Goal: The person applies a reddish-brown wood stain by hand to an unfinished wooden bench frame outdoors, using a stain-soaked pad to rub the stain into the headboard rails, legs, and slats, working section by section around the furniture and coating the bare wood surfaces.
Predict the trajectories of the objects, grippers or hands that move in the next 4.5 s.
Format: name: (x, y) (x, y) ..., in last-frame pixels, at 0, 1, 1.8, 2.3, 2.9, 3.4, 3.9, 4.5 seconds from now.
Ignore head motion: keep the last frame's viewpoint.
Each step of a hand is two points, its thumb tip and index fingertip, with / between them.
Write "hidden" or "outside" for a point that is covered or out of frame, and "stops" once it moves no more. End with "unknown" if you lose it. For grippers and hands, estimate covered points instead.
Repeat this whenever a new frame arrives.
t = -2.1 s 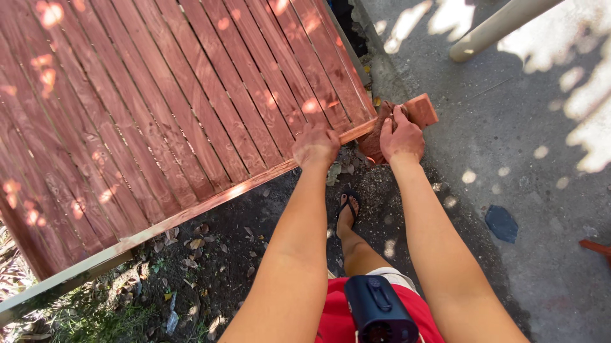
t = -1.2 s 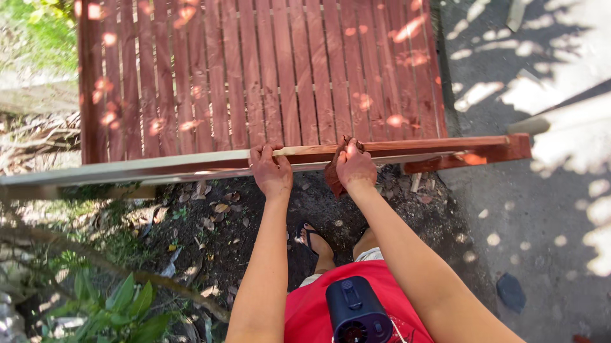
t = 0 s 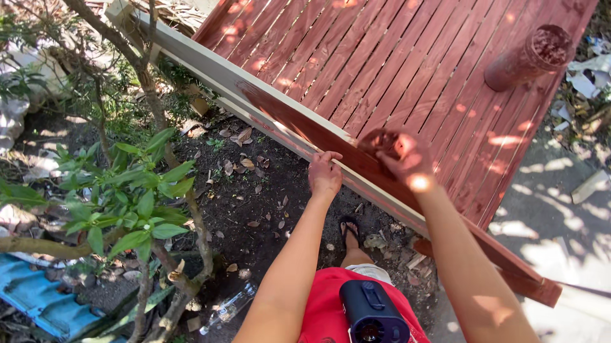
stain-soaked reddish-brown rag: (380, 147) (312, 130) (220, 80) (258, 103) (354, 156) (356, 156) (261, 102) (213, 75)
left hand: (336, 166)/(339, 158) (290, 148)/(286, 138) (233, 142)/(225, 132) (257, 143)/(250, 133) (316, 149)/(309, 140) (306, 153)/(300, 141) (257, 155)/(249, 144) (229, 143)/(225, 136)
right hand: (376, 154)/(385, 133) (309, 136)/(314, 117) (216, 86)/(221, 67) (255, 98)/(254, 86) (353, 157)/(354, 140) (353, 155)/(358, 139) (258, 105)/(266, 94) (211, 77)/(215, 71)

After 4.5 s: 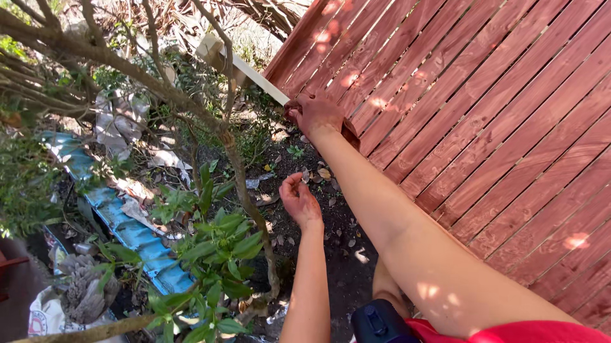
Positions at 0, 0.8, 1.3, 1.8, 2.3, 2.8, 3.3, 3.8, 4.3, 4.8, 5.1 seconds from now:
stain-soaked reddish-brown rag: (294, 111) (415, 195) (504, 234) (366, 252) (392, 197) (334, 154) (282, 112) (292, 108) (302, 116) (350, 157) (288, 100)
left hand: (304, 183)/(301, 176) (383, 214)/(382, 204) (398, 235)/(396, 223) (355, 254)/(383, 217) (388, 196)/(373, 185) (333, 144)/(314, 157) (285, 99)/(277, 100) (298, 101)/(289, 106) (305, 106)/(298, 113) (353, 147)/(346, 150) (288, 97)/(284, 105)
right hand: (291, 114)/(297, 104) (413, 197)/(422, 182) (495, 223)/(507, 211) (380, 261)/(375, 238) (431, 158)/(423, 154) (377, 125)/(372, 118) (354, 110)/(352, 109) (354, 99)/(345, 99) (351, 93)/(342, 95) (331, 99)/(342, 102) (334, 105)/(342, 105)

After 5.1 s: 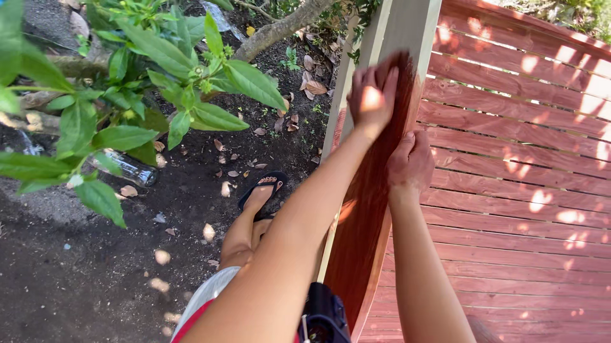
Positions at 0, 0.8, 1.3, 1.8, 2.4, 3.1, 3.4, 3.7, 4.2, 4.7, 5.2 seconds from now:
stain-soaked reddish-brown rag: (390, 69) (403, 66) (382, 107) (361, 161) (365, 88) (371, 54) (339, 190) (364, 82) (343, 171) (386, 49) (334, 233)
left hand: (396, 70)/(379, 64) (410, 79)/(395, 68) (395, 108)/(385, 96) (370, 162)/(361, 147) (378, 80)/(359, 72) (382, 41)/(360, 37) (347, 167)/(350, 157) (375, 62)/(373, 64) (351, 159)/(348, 152) (400, 26)/(378, 16) (341, 224)/(337, 214)
right hand: (411, 134)/(409, 137) (420, 135)/(418, 137) (424, 133)/(410, 145) (417, 136)/(409, 147) (414, 137)/(408, 144) (413, 138)/(404, 148) (412, 135)/(402, 145) (411, 137)/(401, 148) (408, 137)/(400, 146) (409, 135)/(399, 146) (429, 143)/(415, 139)

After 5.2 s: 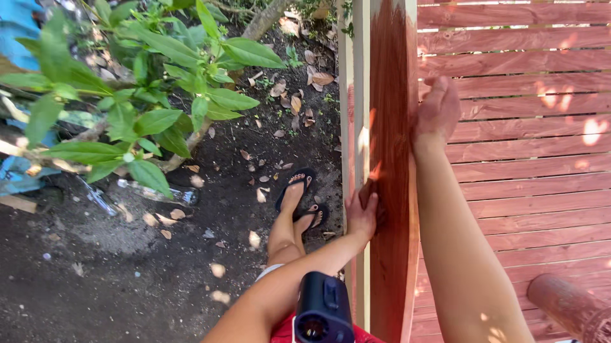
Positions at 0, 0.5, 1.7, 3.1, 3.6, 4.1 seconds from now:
stain-soaked reddish-brown rag: (370, 202) (389, 42) outside (386, 303) (385, 255) (366, 338)
left hand: (375, 192)/(369, 184) (403, 34)/(383, 28) outside (399, 206)/(399, 194) (396, 199)/(399, 191) (388, 235)/(396, 226)
right hand: (444, 78)/(429, 82) (526, 209)/(500, 195) outside (382, 299)/(389, 284) (377, 258)/(383, 245) (361, 336)/(363, 326)

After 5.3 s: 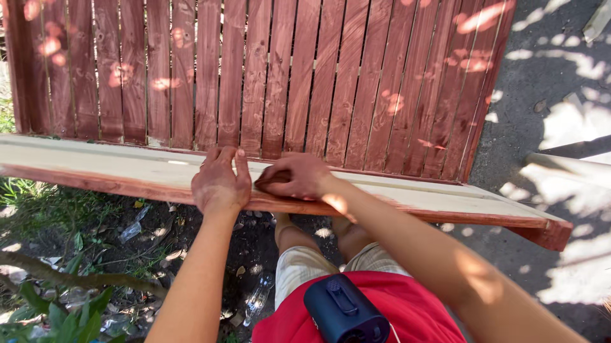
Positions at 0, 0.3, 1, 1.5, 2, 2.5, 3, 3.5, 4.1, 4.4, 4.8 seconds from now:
stain-soaked reddish-brown rag: (275, 178) (407, 185) (355, 186) (257, 172) (313, 180) (341, 184) (289, 181) (270, 176) (264, 175) (339, 185) (262, 176)
left hand: (241, 153)/(236, 154) (250, 153)/(245, 150) (244, 167)/(236, 164) (247, 171)/(236, 169) (251, 174)/(239, 172) (251, 174)/(240, 172) (250, 174)/(240, 171) (249, 177)/(239, 174) (244, 171)/(238, 170) stops
right hand: (279, 195)/(273, 180) (394, 192)/(390, 181) (341, 194)/(343, 189) (254, 183)/(252, 174) (305, 187)/(304, 181) (325, 187)/(326, 183) (290, 191)/(287, 187) (271, 188)/(268, 182) (263, 185)/(262, 180) (329, 193)/(327, 188) (264, 183)/(261, 179)

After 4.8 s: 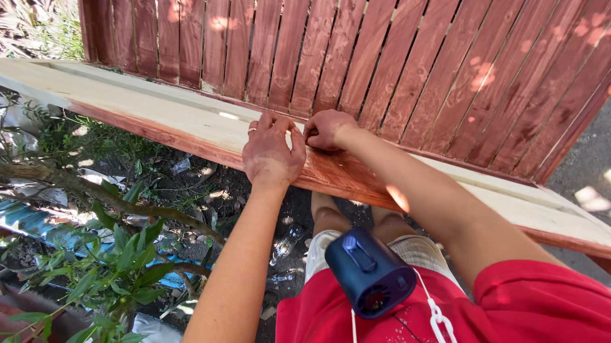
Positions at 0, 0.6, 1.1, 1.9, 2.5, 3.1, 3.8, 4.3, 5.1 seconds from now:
stain-soaked reddish-brown rag: (313, 135) (329, 138) (369, 146) (335, 144) (332, 147) (331, 145) (393, 171) (523, 203) (441, 192)
left hand: (296, 132)/(291, 129) (299, 134)/(292, 133) (302, 134)/(295, 133) (299, 135)/(293, 132) (299, 133)/(291, 132) (297, 127)/(290, 127) (285, 126)/(281, 125) (290, 124)/(285, 122) (292, 120)/(293, 114)
right hand: (314, 144)/(311, 139) (334, 146)/(330, 142) (362, 153)/(359, 148) (334, 156)/(334, 151) (342, 160)/(339, 156) (338, 156)/(335, 152) (385, 174)/(384, 167) (489, 203)/(487, 192) (434, 205)/(432, 200)

